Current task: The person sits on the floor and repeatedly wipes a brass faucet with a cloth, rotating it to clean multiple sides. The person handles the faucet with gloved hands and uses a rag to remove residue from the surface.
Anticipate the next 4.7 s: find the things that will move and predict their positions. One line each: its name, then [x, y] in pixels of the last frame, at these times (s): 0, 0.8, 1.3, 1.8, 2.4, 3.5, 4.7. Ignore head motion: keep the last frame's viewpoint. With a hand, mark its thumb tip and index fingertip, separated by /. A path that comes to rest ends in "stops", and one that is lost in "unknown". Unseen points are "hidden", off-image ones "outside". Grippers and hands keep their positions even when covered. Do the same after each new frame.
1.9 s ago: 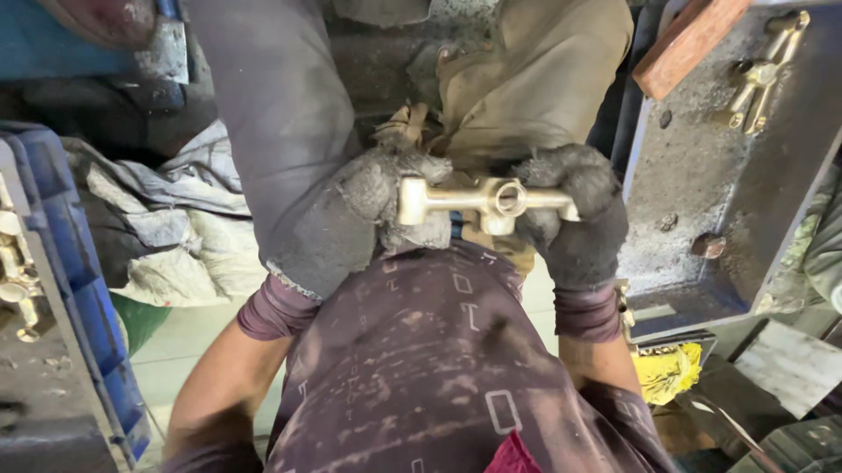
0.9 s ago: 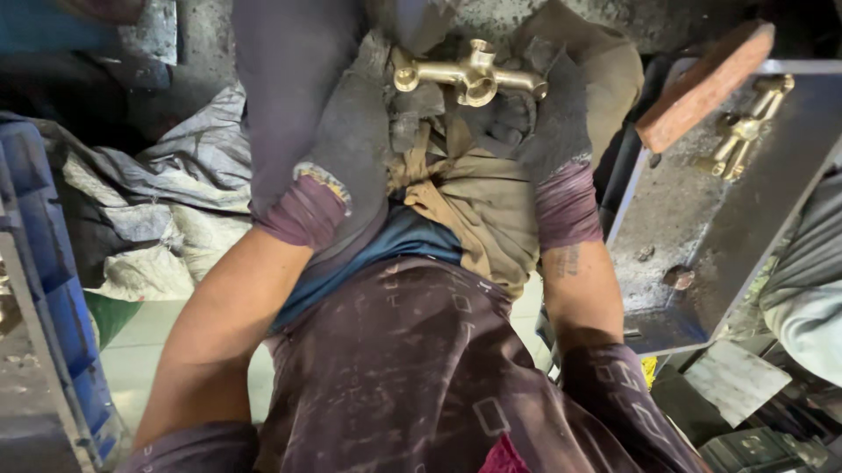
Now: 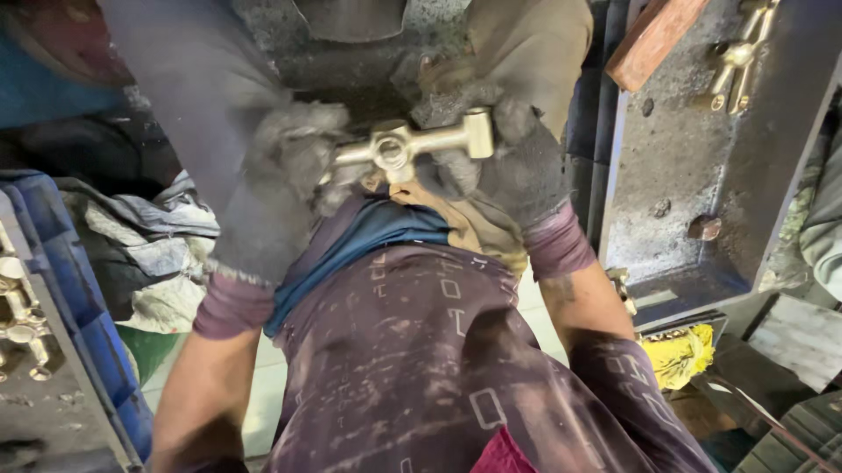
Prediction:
brass mixer faucet body: [395, 148] [346, 55] [317, 57] [313, 62] [365, 190] [377, 165] [317, 63]
left hand: [314, 145]/[324, 121] [267, 36]/[252, 9] [242, 83]/[239, 34] [242, 56]/[245, 27] [302, 224]/[290, 188] [259, 155]/[271, 131] [259, 98]/[260, 45]
right hand: [443, 151]/[467, 112] [385, 54]/[410, 1] [371, 61]/[381, 25] [380, 5]/[374, 22] [472, 133]/[428, 170] [437, 165]/[456, 122] [381, 51]/[392, 26]

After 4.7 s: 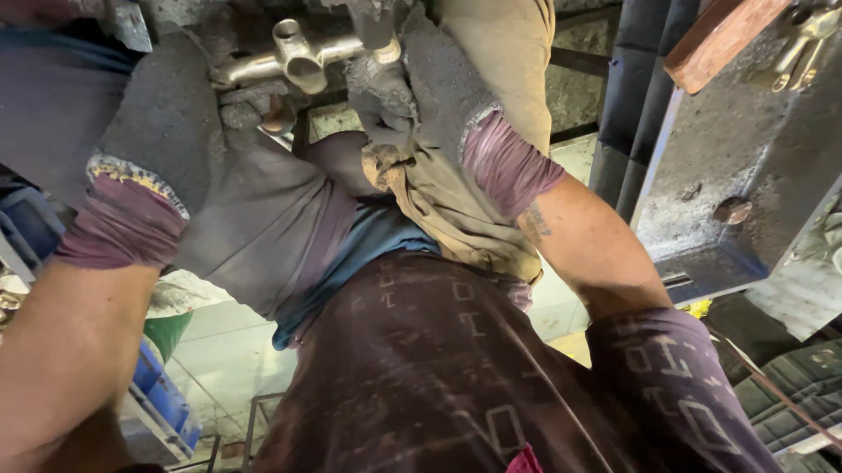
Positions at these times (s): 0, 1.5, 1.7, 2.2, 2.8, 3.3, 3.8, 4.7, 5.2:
brass mixer faucet body: [299, 58] [391, 187] [380, 109] [381, 48] [392, 35] [387, 33] [461, 233] [423, 334] [488, 244]
left hand: [234, 106]/[226, 39] [183, 183]/[178, 140] [195, 104]/[201, 63] [240, 20]/[285, 34] [307, 103]/[286, 59] [289, 87]/[281, 49] [313, 202]/[281, 157] [401, 299]/[421, 267] [335, 246]/[309, 199]
right hand: [376, 40]/outside [470, 184]/[473, 150] [491, 107]/[496, 74] [429, 58]/[472, 1] outside/[441, 15] outside/[444, 39] [511, 220]/[496, 220] [489, 292]/[474, 209] [497, 199]/[516, 171]

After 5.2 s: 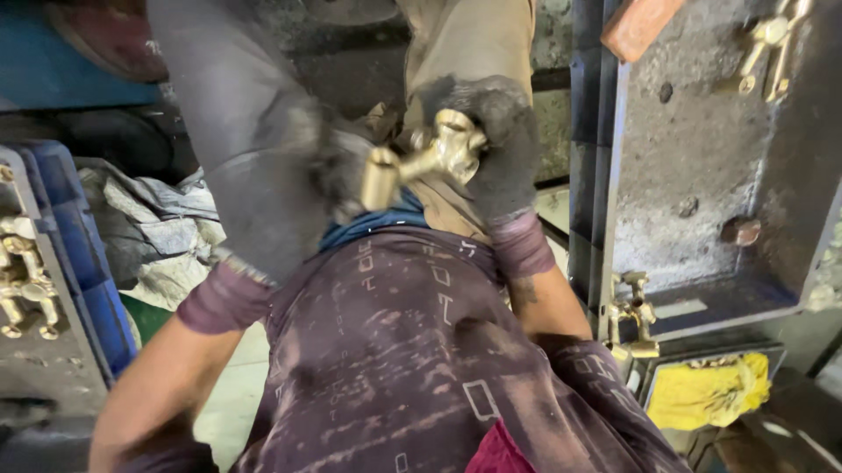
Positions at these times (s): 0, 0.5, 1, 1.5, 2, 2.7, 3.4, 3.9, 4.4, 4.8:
brass mixer faucet body: [445, 150] [452, 147] [371, 66] outside outside outside [431, 153] [359, 93] [319, 23] [310, 15]
left hand: [292, 98]/[273, 53] [328, 163]/[331, 118] [279, 76]/[277, 28] outside [288, 25]/[290, 2] [290, 27]/[302, 31] [237, 112]/[201, 75] [240, 79]/[232, 60] [230, 24]/outside [249, 49]/outside
right hand: [459, 130]/[473, 99] [516, 163]/[512, 148] [432, 86]/[414, 59] [407, 8]/outside outside outside/[419, 3] [446, 161]/[477, 133] [398, 94]/[427, 45] [402, 28]/[409, 3] [371, 34]/[371, 26]

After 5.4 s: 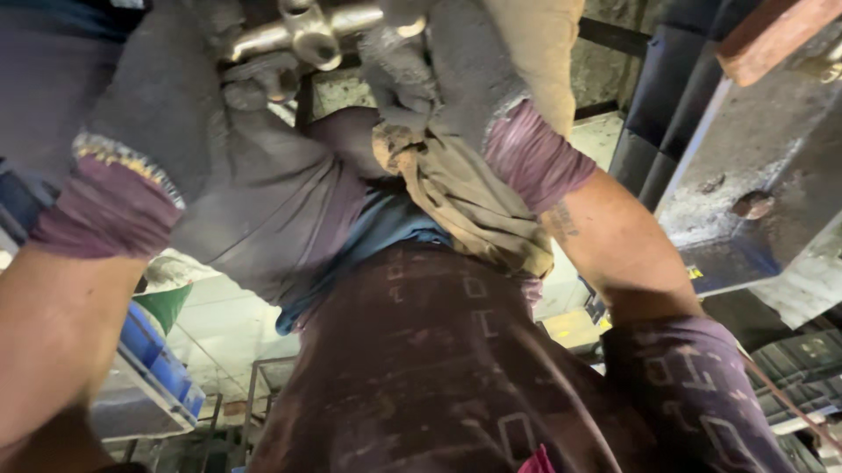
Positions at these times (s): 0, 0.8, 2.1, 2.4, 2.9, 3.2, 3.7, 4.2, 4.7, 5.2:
brass mixer faucet body: [311, 29] [381, 240] [475, 246] [471, 224] [451, 276] [456, 250] [351, 98] [321, 21] [302, 19] [313, 18]
left hand: [220, 62]/[198, 9] [315, 296]/[285, 261] [359, 254]/[360, 216] [351, 255]/[366, 219] [331, 318]/[323, 248] [325, 262]/[315, 218] [263, 128]/[213, 81] [237, 55]/outside [226, 69]/outside [235, 68]/[234, 12]
right hand: outside/[396, 1] [443, 222]/[459, 161] [550, 245]/[548, 227] [545, 217]/[597, 185] [492, 284]/[574, 188] [483, 252]/[545, 183] [415, 76]/[455, 12] [393, 40]/outside [396, 26]/[384, 8] outside/[383, 1]

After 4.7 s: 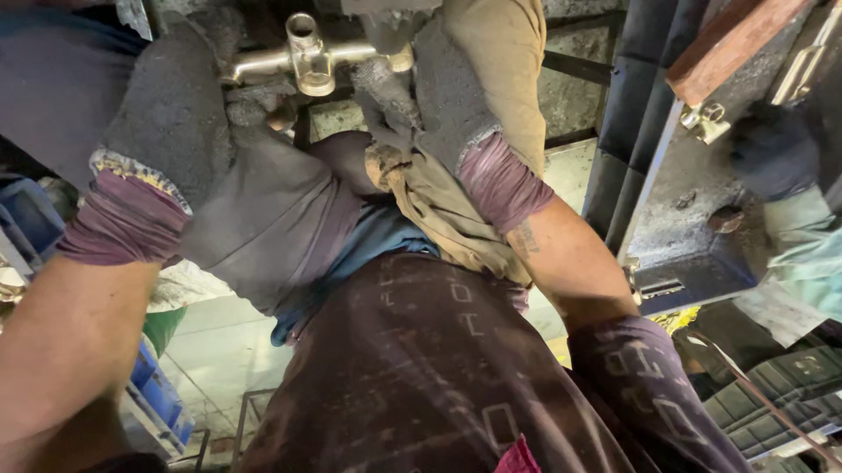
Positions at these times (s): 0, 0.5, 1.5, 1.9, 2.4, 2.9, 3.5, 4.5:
brass mixer faucet body: [311, 56] [321, 55] [429, 279] [447, 273] [407, 119] [409, 59] [420, 50] [482, 181]
left hand: [241, 99]/[231, 32] [248, 99]/[251, 50] [375, 331]/[365, 297] [347, 262]/[356, 210] [279, 93]/[281, 39] [312, 89]/[304, 24] [320, 107]/[315, 70] [343, 137]/[363, 149]
right hand: [395, 63]/[385, 48] [401, 38]/[383, 41] [493, 222]/[495, 194] [502, 279]/[506, 248] [480, 136]/[473, 127] [451, 69]/[494, 32] [448, 95]/[456, 48] [512, 202]/[517, 162]

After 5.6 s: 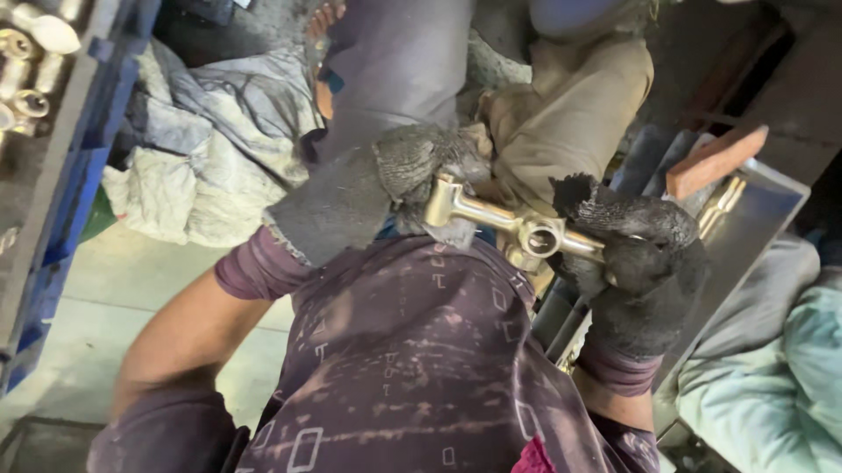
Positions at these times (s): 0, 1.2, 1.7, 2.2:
brass mixer faucet body: [530, 233] [536, 59] [529, 46] [550, 165]
left hand: [438, 187]/[472, 143] [472, 9]/outside outside/[486, 4] [432, 88]/[453, 49]
right hand: [591, 240]/[596, 221] [605, 69]/[591, 61] [606, 58]/[569, 62] [571, 176]/[583, 165]

